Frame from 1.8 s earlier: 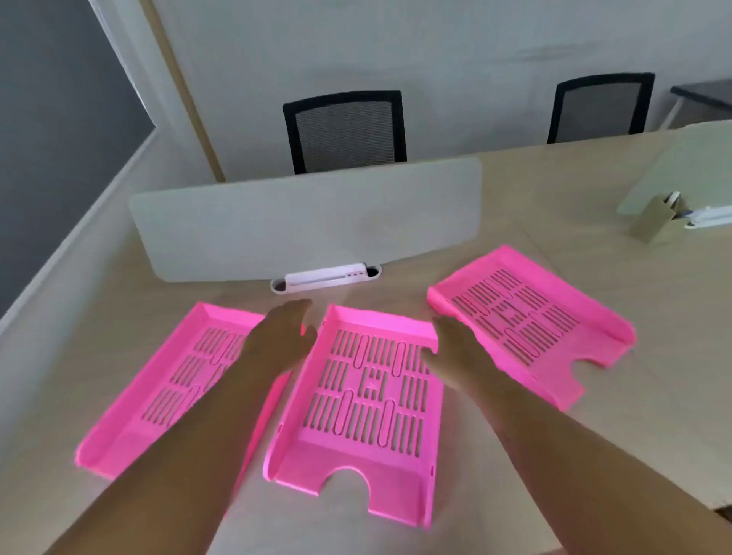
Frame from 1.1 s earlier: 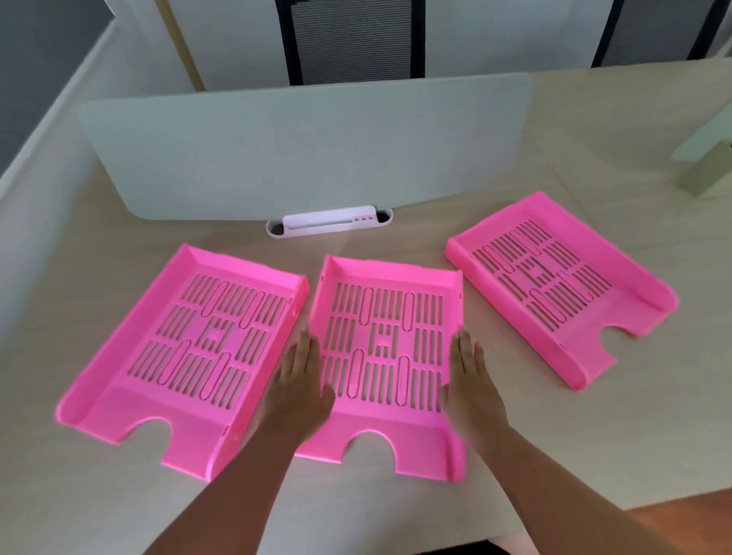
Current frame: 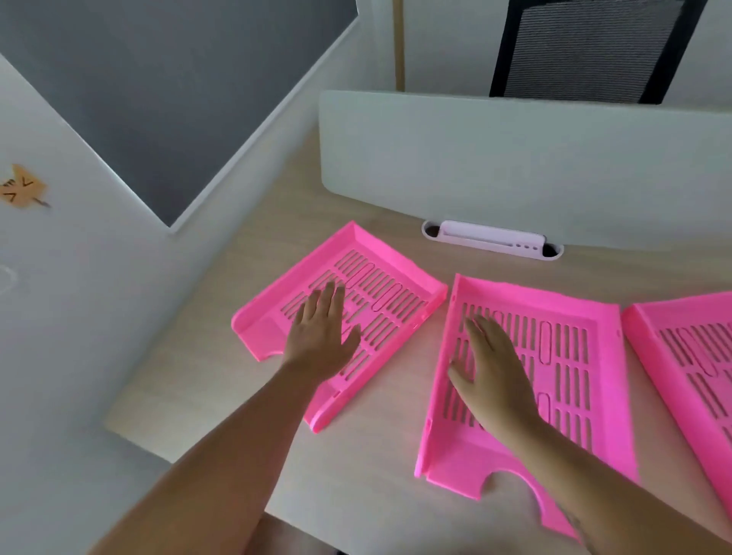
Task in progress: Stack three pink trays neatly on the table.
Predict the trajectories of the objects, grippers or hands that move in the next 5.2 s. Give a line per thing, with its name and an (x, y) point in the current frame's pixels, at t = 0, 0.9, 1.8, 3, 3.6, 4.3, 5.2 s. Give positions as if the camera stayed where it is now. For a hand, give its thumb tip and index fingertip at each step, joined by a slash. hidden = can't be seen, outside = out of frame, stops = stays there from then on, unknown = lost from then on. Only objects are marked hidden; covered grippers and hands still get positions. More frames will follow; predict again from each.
pink plastic letter tray: (343, 315) (317, 311) (553, 367) (531, 376) (510, 349) (496, 341) (478, 404)
left hand: (357, 324)/(338, 284) (256, 284)/(263, 289) (440, 336)/(432, 351) (426, 372)/(443, 411) (412, 402)/(424, 396) (402, 381)/(405, 372) outside/(691, 349)
right hand: (454, 364)/(470, 323) (385, 340)/(386, 321) (657, 369)/(650, 330) (627, 436)/(607, 425) (591, 454)/(591, 432) (571, 435)/(580, 414) outside

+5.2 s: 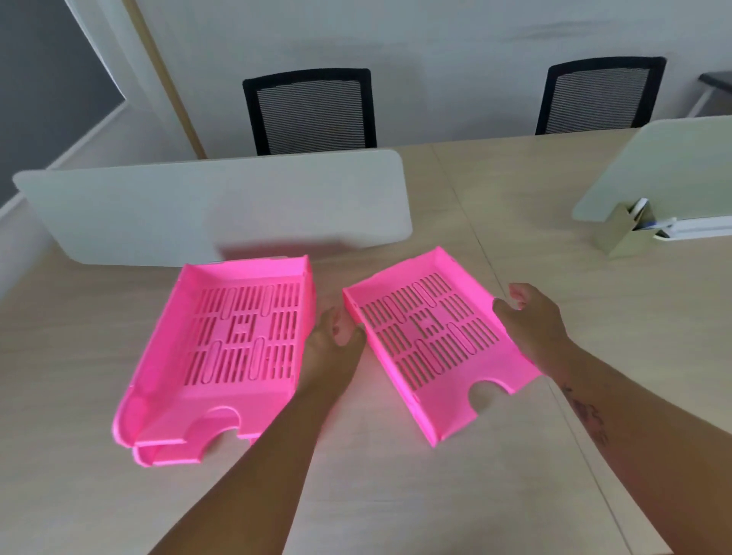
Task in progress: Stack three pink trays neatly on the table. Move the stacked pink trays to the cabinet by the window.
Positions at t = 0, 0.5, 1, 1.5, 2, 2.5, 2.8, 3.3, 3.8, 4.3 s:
pink plastic letter tray: (229, 349) (229, 349) (229, 349) (229, 349) (229, 349) (229, 349) (229, 349) (236, 411) (236, 381) (235, 350)
pink plastic letter tray: (206, 435) (206, 435) (206, 435) (206, 435) (206, 435) (206, 435) (206, 435) (210, 434) (206, 416) (204, 396)
pink plastic letter tray: (437, 338) (438, 334) (401, 290) (225, 315) (225, 333) (213, 333) (220, 328) (224, 327) (214, 311) (203, 294)
left hand: (362, 327)/(336, 306) (419, 401)/(414, 386) (328, 329)/(335, 333) (102, 351)/(127, 350) (117, 383)/(146, 364) (104, 372)/(128, 354) (117, 367)/(138, 353) (137, 407)/(150, 399) (123, 373)/(155, 370) (99, 339)/(140, 335)
right hand: (501, 300)/(512, 282) (530, 349)/(525, 333) (497, 309)/(493, 300) (297, 351)/(299, 337) (290, 387)/(294, 361) (281, 386)/(290, 360) (291, 386)/(299, 359) (275, 392)/(288, 380) (251, 360)/(280, 359) (259, 327)/(271, 324)

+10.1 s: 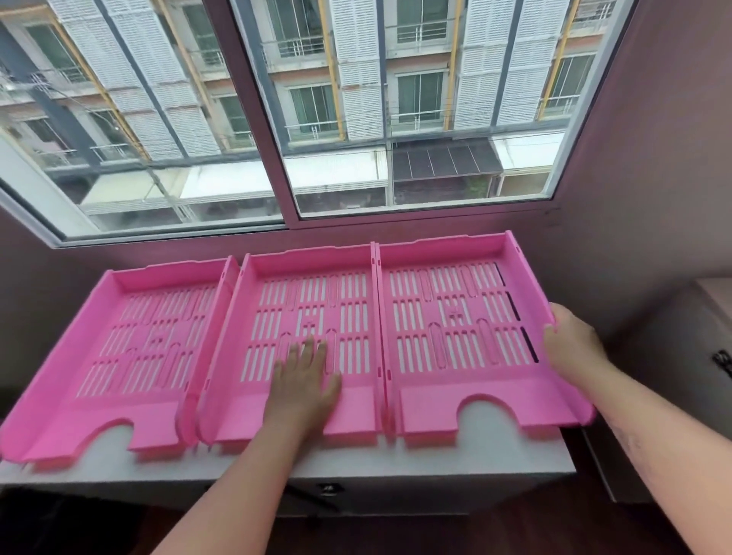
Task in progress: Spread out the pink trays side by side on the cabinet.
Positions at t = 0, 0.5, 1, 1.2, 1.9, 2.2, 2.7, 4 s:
pink plastic letter tray: (463, 332) (459, 326) (450, 313) stops
pink plastic letter tray: (304, 343) (302, 335) (295, 324) stops
pink plastic letter tray: (140, 357) (140, 357) (140, 357) (140, 357) (139, 345) (147, 329) stops
left hand: (337, 371)/(321, 334) (355, 385)/(345, 349) (347, 369)/(339, 337) (325, 353)/(315, 324) (175, 380)/(177, 347) (187, 359)/(188, 331) (213, 345)/(199, 318) (206, 397)/(182, 360)
right hand: (551, 329)/(548, 312) (435, 377)/(440, 336) (424, 359)/(429, 322) (404, 332)/(415, 300) (263, 386)/(278, 345) (265, 382)/(275, 341) (337, 343)/(370, 299) (343, 385)/(364, 334)

